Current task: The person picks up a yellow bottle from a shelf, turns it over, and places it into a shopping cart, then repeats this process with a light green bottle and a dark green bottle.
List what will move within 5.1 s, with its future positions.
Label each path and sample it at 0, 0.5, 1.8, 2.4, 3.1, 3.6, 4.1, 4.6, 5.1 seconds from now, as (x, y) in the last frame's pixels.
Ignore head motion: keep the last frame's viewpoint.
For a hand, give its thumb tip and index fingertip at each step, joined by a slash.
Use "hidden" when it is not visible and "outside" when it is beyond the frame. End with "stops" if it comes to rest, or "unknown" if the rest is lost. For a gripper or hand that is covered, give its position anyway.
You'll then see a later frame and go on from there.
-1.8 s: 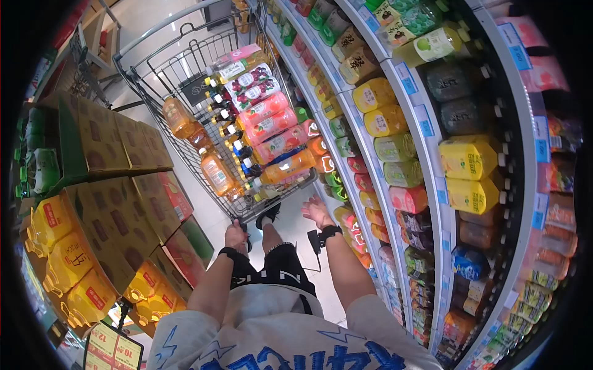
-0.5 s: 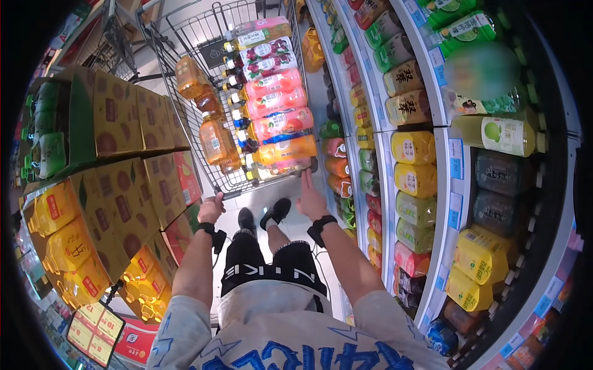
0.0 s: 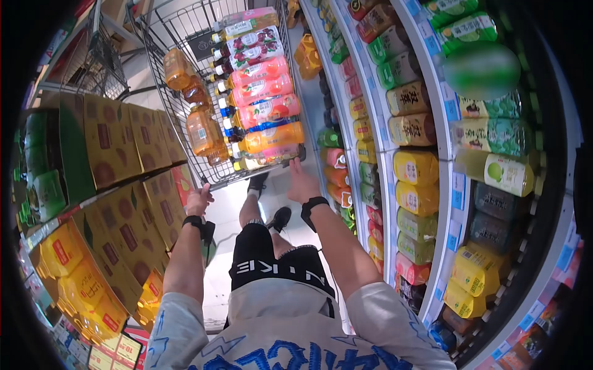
metal shopping cart: (227, 92) (219, 51) (234, 50) stops
yellow juice bottle with white cap: (466, 298) (466, 298) (466, 298) (464, 305) (462, 314) (450, 334) (429, 323) (440, 332) (435, 335)
left hand: (208, 185)/(210, 197) (194, 151)/(189, 159) (254, 162)/(244, 163) (457, 331)/(478, 324) (459, 329)/(476, 329) (443, 346)/(476, 339) (439, 350)/(461, 316) (434, 360)/(465, 320) outside/(472, 334)
right hand: (293, 192)/(295, 161) (270, 154)/(280, 125) (354, 263)/(358, 255) (464, 328)/(474, 330) (454, 332)/(471, 329) (442, 349)/(464, 352) (428, 345)/(427, 320) (431, 368)/(438, 333) (430, 354)/(436, 333)

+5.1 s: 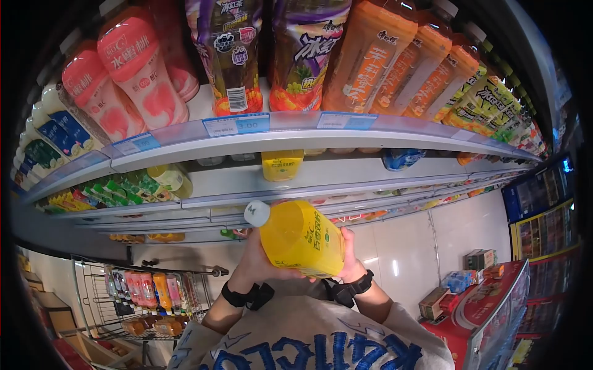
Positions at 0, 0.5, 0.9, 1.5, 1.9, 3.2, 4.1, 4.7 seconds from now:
yellow juice bottle with white cap: (300, 238) (295, 220) (299, 243) (285, 226) (302, 226) (293, 243) (305, 256) (294, 290)
left hand: (301, 272)/(286, 209) (287, 244)/(272, 207) (288, 266)/(277, 215) (282, 261)/(273, 214) (299, 262)/(280, 207) (281, 272)/(278, 217) (275, 254)/(280, 251) (280, 294)/(279, 280)
right hand: (351, 224)/(306, 231) (349, 242)/(315, 214) (358, 235)/(306, 244) (338, 246)/(306, 216) (344, 242)/(311, 222) (308, 268)/(302, 219) (337, 261)/(321, 245) (333, 304)/(316, 267)

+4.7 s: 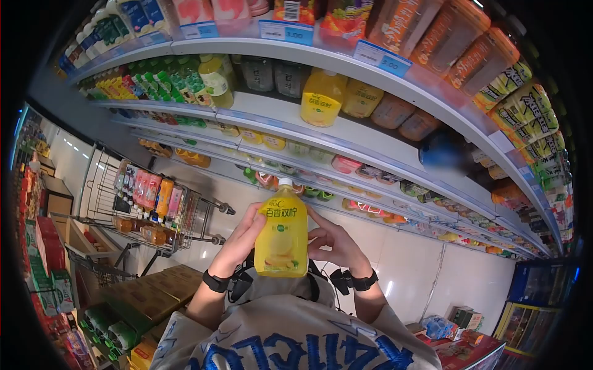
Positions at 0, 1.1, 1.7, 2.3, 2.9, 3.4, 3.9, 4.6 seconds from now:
yellow juice bottle with white cap: (282, 232) (122, 249) (113, 230) (110, 232) (128, 229) (127, 229) (129, 231) (132, 231)
left hand: (262, 213)/(269, 203) (117, 250)/(118, 242) (107, 230)/(110, 233) (105, 233)/(110, 230) (125, 229)/(129, 231) (127, 230)/(134, 236) (129, 235)/(133, 241) (135, 240)/(135, 242)
right hand: (309, 253)/(311, 207) (124, 253)/(120, 228) (114, 231)/(117, 225) (109, 238)/(114, 229) (127, 233)/(130, 224) (132, 236)/(128, 222) (135, 238)/(132, 222) (135, 240)/(134, 221)

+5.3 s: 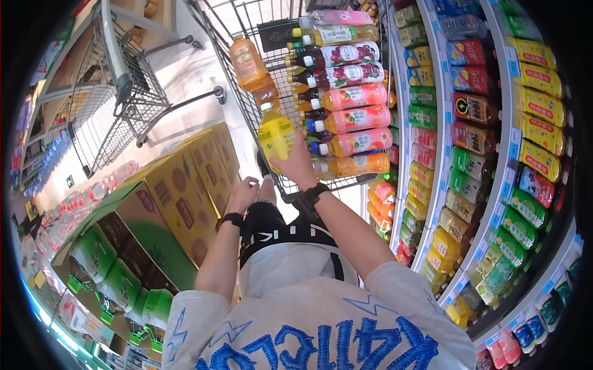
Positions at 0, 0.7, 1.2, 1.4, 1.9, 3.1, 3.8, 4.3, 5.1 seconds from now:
yellow juice bottle with white cap: (276, 139) (276, 137) (296, 116) (343, 72) (360, 54) (349, 12) (354, 14) stops
left hand: (257, 185)/(257, 182) (259, 150)/(265, 157) (261, 148)/(248, 149) (268, 135)/(253, 131) (311, 59)/(297, 54) (326, 8)/(327, 19) (322, 198)/(321, 196) (331, 247)/(330, 237) (432, 319)/(436, 314)
right hand: (273, 160)/(298, 130) (274, 157)/(298, 131) (299, 132)/(311, 111) (355, 79)/(346, 73) (382, 60)/(373, 41) (374, 25)/(381, 7) (388, 193)/(390, 185) (372, 283)/(376, 273) (439, 327)/(444, 328)

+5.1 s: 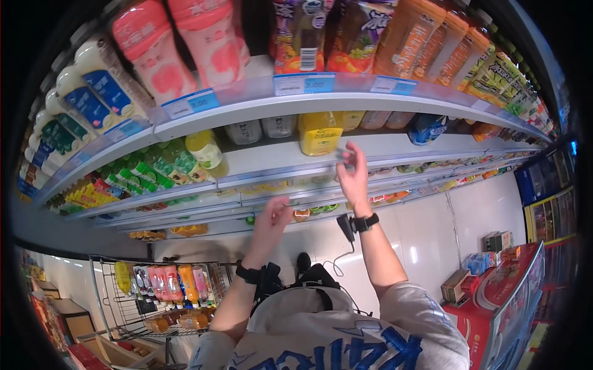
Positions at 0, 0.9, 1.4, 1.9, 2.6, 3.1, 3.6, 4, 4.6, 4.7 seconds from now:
yellow juice bottle with white cap: (321, 133) (321, 151) (326, 218) (302, 215) (307, 209) (310, 222) (296, 211) (306, 217) (292, 205) (292, 205)
left hand: (290, 212)/(287, 201) (320, 164)/(306, 129) (324, 232)/(314, 183) (292, 253)/(289, 213) (297, 235)/(282, 198) (289, 253)/(289, 205) (293, 236)/(278, 198) (290, 249)/(288, 206) (280, 220)/(279, 201) (279, 221)/(279, 202)
right hand: (338, 163)/(345, 147) (330, 168)/(341, 139) (375, 194)/(332, 190) (345, 243)/(349, 179) (347, 239)/(336, 202) (365, 237)/(316, 225) (334, 252)/(325, 200) (352, 226)/(319, 219) (326, 245)/(324, 210) (329, 243)/(323, 206)

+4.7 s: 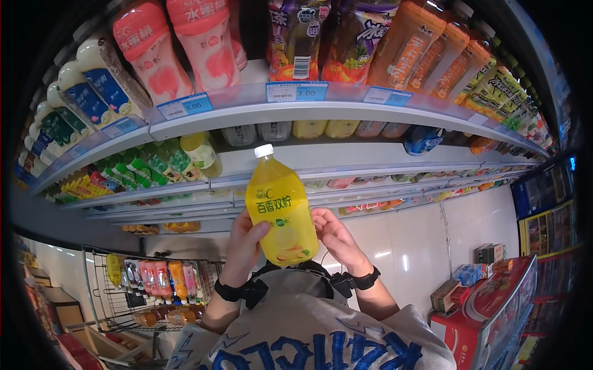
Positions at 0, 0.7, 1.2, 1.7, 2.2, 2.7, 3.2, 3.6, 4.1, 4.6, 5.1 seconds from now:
yellow juice bottle with white cap: (281, 210) (301, 239) (298, 219) (319, 225) (327, 237) (276, 266) (178, 327) (166, 351) (138, 326) (119, 280) (119, 275)
left hand: (266, 225)/(267, 206) (292, 267)/(289, 211) (278, 218)/(272, 189) (285, 212)/(291, 199) (297, 230)/(305, 223) (254, 268)/(248, 250) (168, 332)/(160, 316) (156, 353)/(153, 344) (131, 339)/(133, 330) (117, 295)/(121, 288) (118, 289)/(126, 287)
right hand: (314, 249)/(311, 213) (317, 257)/(312, 207) (330, 248)/(330, 197) (339, 233)/(338, 196) (346, 230)/(341, 215) (303, 277)/(287, 230) (192, 339)/(170, 302) (167, 354)/(151, 335) (128, 315)/(127, 307) (115, 274)/(115, 270) (116, 269)/(116, 262)

